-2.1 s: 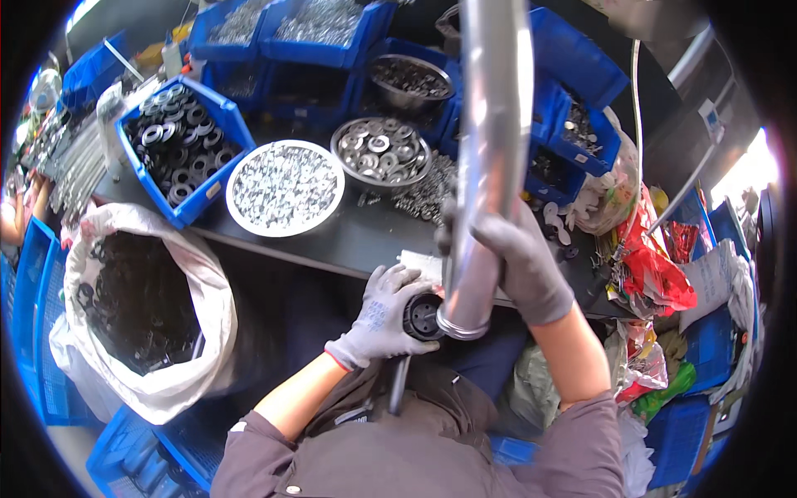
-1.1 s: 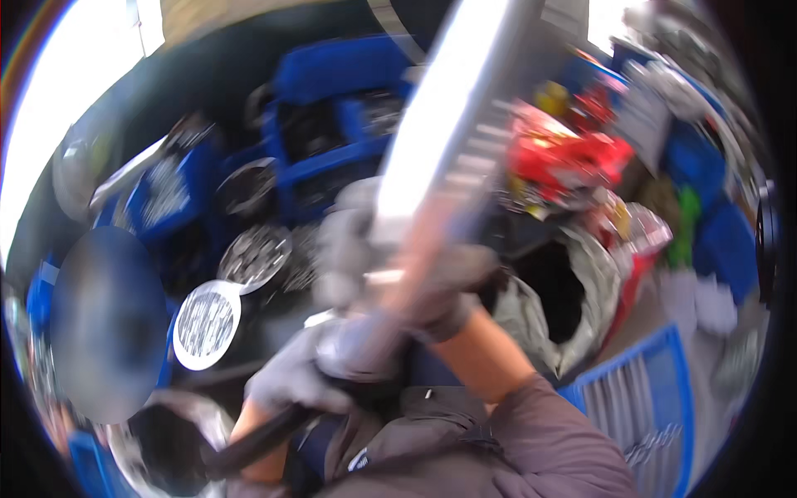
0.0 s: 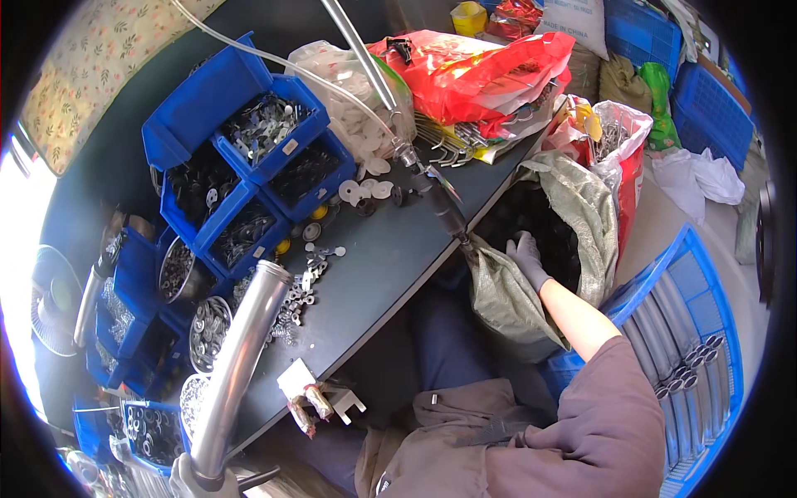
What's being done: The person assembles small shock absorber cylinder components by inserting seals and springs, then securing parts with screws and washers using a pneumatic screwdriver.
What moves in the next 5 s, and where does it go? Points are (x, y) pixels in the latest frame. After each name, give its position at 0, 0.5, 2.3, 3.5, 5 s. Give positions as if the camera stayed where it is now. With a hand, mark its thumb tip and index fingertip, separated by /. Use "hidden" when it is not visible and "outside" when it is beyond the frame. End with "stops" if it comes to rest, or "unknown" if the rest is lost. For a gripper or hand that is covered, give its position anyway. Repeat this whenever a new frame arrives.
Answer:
silver metal cylinder tube: (233, 367) (252, 418) (282, 457) (265, 456) (157, 467)
black trigger handle with collar and plunger rod: (215, 481) outside outside outside (258, 455)
black round end cap: hidden hidden (378, 357) (341, 353) (91, 469)
left hand: (223, 469)/(183, 457) outside/(203, 493) outside outside (175, 454)/(184, 444)
right hand: (506, 241)/(516, 233) (520, 186)/(511, 184) (366, 351)/(353, 343) (318, 336)/(323, 352) (269, 424)/(277, 445)

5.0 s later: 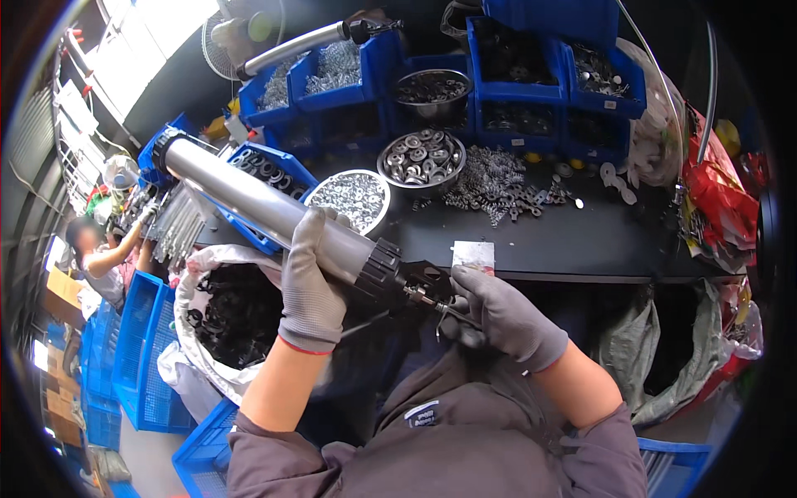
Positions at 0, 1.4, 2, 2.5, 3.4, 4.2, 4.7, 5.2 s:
silver metal cylinder tube: (264, 208) outside outside outside outside hidden hidden hidden
black trigger handle with collar and plunger rod: (408, 284) outside outside outside outside hidden hidden hidden
black round end cap: (167, 149) hidden outside outside outside hidden hidden hidden
left hand: (312, 212)/(325, 213) outside outside outside outside (260, 336)/(236, 326) (224, 337)/(210, 332) (346, 248)/(360, 258)
right hand: (456, 267)/(429, 290) (327, 357)/(318, 349) (366, 359)/(358, 353) (367, 371)/(355, 368) (384, 372)/(369, 365) (521, 277)/(524, 266) (494, 301)/(496, 289) (436, 306)/(419, 258)

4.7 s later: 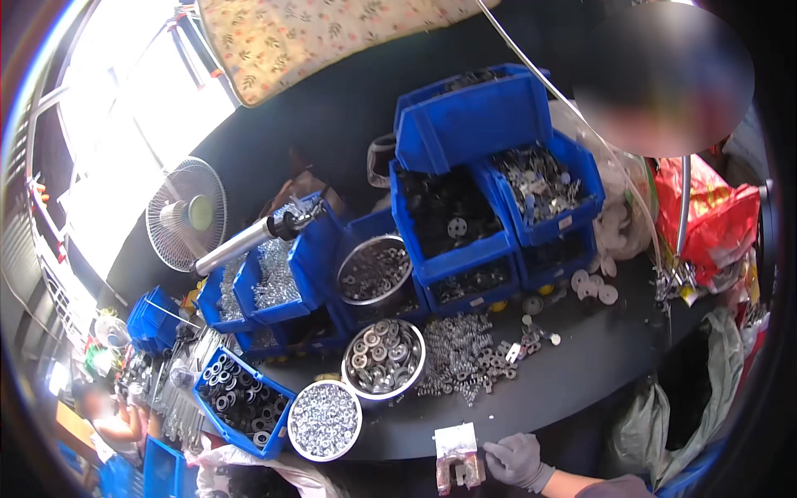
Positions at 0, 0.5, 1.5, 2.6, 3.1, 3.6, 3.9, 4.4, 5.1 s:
black trigger handle frame: hidden outside (350, 463) (336, 423) (412, 397) (427, 393) (415, 392) (456, 374) (440, 378)
small steel coil spring: hidden hidden hidden (399, 404) (426, 413) (442, 412) (425, 415) (461, 390) (458, 396)
flat silver release lever: (513, 354) (513, 354) (513, 354) (513, 354) (513, 354) (513, 354) (513, 354) (550, 334) (431, 430)
left hand: outside (328, 488)/(346, 477) (321, 473)/(363, 444) (335, 444)/(344, 427) (416, 415)/(417, 396) (436, 417)/(432, 397) (416, 414)/(416, 396) (453, 392)/(456, 379) (452, 408)/(445, 389)
right hand: (490, 456)/(489, 448) outside/(390, 490) (493, 436)/(491, 430) (402, 410)/(406, 405) (432, 421)/(431, 416) (445, 415)/(445, 411) (516, 360)/(516, 349) (561, 336)/(564, 331) (472, 447)/(463, 443)

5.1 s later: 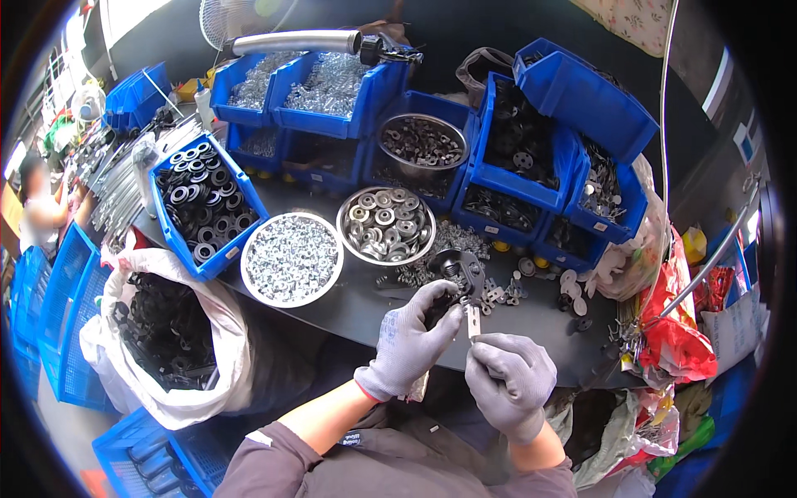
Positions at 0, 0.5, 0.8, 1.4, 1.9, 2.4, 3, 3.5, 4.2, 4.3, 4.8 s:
black trigger handle frame: (458, 276) (454, 270) (451, 272) (444, 270) (426, 267) (404, 263) (422, 282) (433, 288) (424, 294) (413, 287) (403, 292)
flat silver release lever: (473, 321) (460, 306) (458, 294) (445, 277) (432, 263) (407, 271) (441, 299) (452, 311) (447, 302) (427, 301) (411, 319)
small metal plate with hole: hidden hidden hidden hidden hidden (471, 320) (430, 287) (439, 297) hidden hidden hidden
left hand: (455, 311)/(453, 289) (452, 296)/(453, 280) (451, 286)/(457, 278) (438, 309)/(443, 271) (391, 292)/(426, 277) (376, 295)/(405, 270) (397, 325)/(412, 305) (408, 334)/(420, 308) (412, 326)/(396, 322) (402, 315)/(390, 313) (388, 335)/(387, 291)
right hand: (471, 360)/(478, 351) (452, 342)/(454, 329) (454, 334)/(452, 313) (500, 307)/(488, 287) (451, 312)/(467, 310) (462, 323)/(467, 320) (435, 294)/(428, 297) (447, 297)/(440, 300) (440, 304)/(443, 297) (435, 302)/(439, 292) (626, 378)/(631, 371)

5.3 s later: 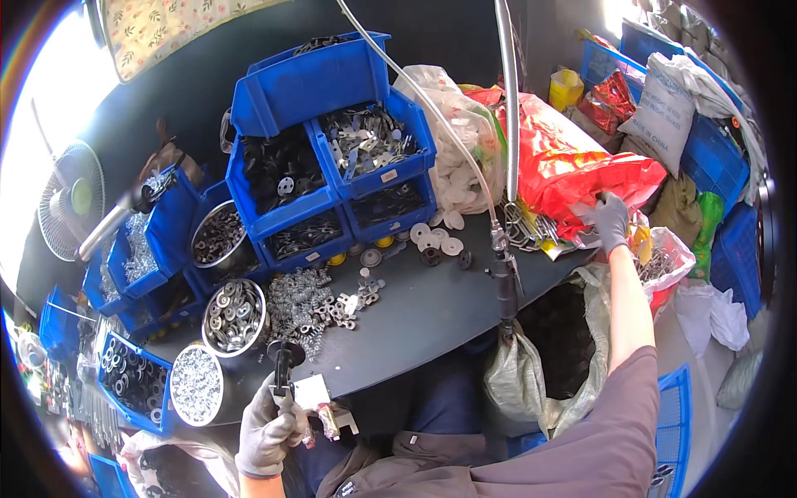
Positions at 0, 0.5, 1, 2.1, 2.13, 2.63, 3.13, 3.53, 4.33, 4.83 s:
black trigger handle frame: (284, 365) (305, 371) (202, 396) (241, 449) (240, 448) (254, 454) (262, 454) (263, 452) (285, 463) (279, 465)
flat silver release lever: (283, 397) (235, 404) (193, 408) (224, 457) (224, 456) (236, 461) (246, 457) (246, 451) (266, 462) (263, 464)
small metal plate with hole: hidden hidden hidden (240, 451) (240, 450) (256, 454) (260, 454) (262, 455) (287, 467) (280, 465)
long steel rod: hidden (572, 377) (421, 392) (344, 399) (345, 398) (364, 406) (380, 414) (380, 432) (379, 443) (377, 452)
left hand: (291, 417)/(284, 379) (312, 404)/(309, 361) (195, 428)/(210, 411) (209, 472)/(256, 456) (210, 473)/(257, 457) (222, 474)/(263, 473) (229, 472)/(277, 464) (230, 467)/(279, 458) (248, 474)/(302, 469) (244, 477)/(298, 470)
right hand: (599, 199)/(602, 195) (579, 348)/(565, 342) (420, 333)/(410, 296) (353, 401)/(340, 390) (354, 401)/(341, 390) (374, 412)/(363, 403) (388, 422)/(371, 413) (385, 440)/(371, 430) (382, 453)/(365, 444) (376, 456)/(364, 449)

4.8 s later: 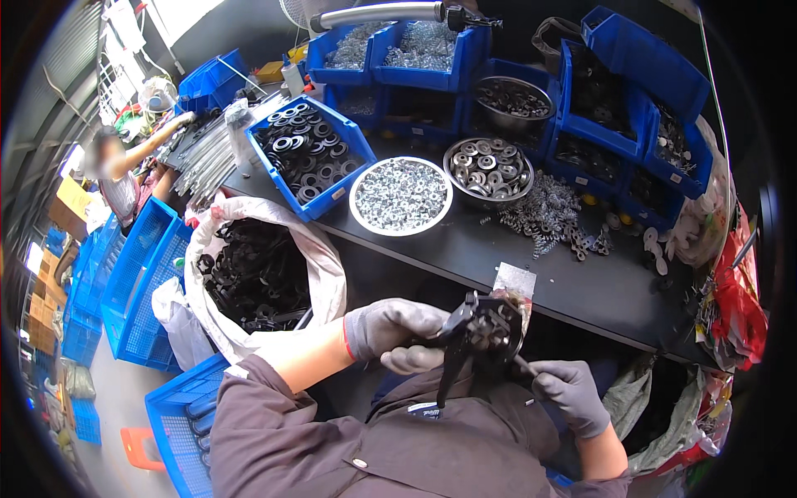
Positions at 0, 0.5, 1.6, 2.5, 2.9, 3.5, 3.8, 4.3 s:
black trigger handle frame: (481, 329) (471, 326) (427, 359) (413, 362) (412, 355) (421, 341) (411, 335) (413, 336)
flat silver release lever: (460, 316) (447, 313) (401, 348) (386, 351) (384, 343) (396, 328) (383, 325) (383, 328)
small metal plate with hole: (482, 329) (472, 328) (421, 362) (406, 364) (410, 358) (420, 349) (412, 340) (412, 343)
long steel rod: (538, 377) (547, 358) (491, 401) (463, 396) (492, 397) (491, 392) (500, 378) (492, 375)
left hand: (432, 317)/(479, 345) (422, 320)/(469, 346) (376, 355)/(419, 368) (364, 358)/(402, 376) (365, 347)/(416, 371) (378, 330)/(424, 358) (362, 316)/(419, 354) (370, 330)/(425, 353)
right hand: (535, 380)/(526, 368) (538, 370)/(536, 352) (480, 403)/(471, 390) (446, 393)/(455, 342) (501, 409)/(499, 394) (506, 410)/(499, 394) (518, 395)/(514, 379) (501, 391)/(495, 377)

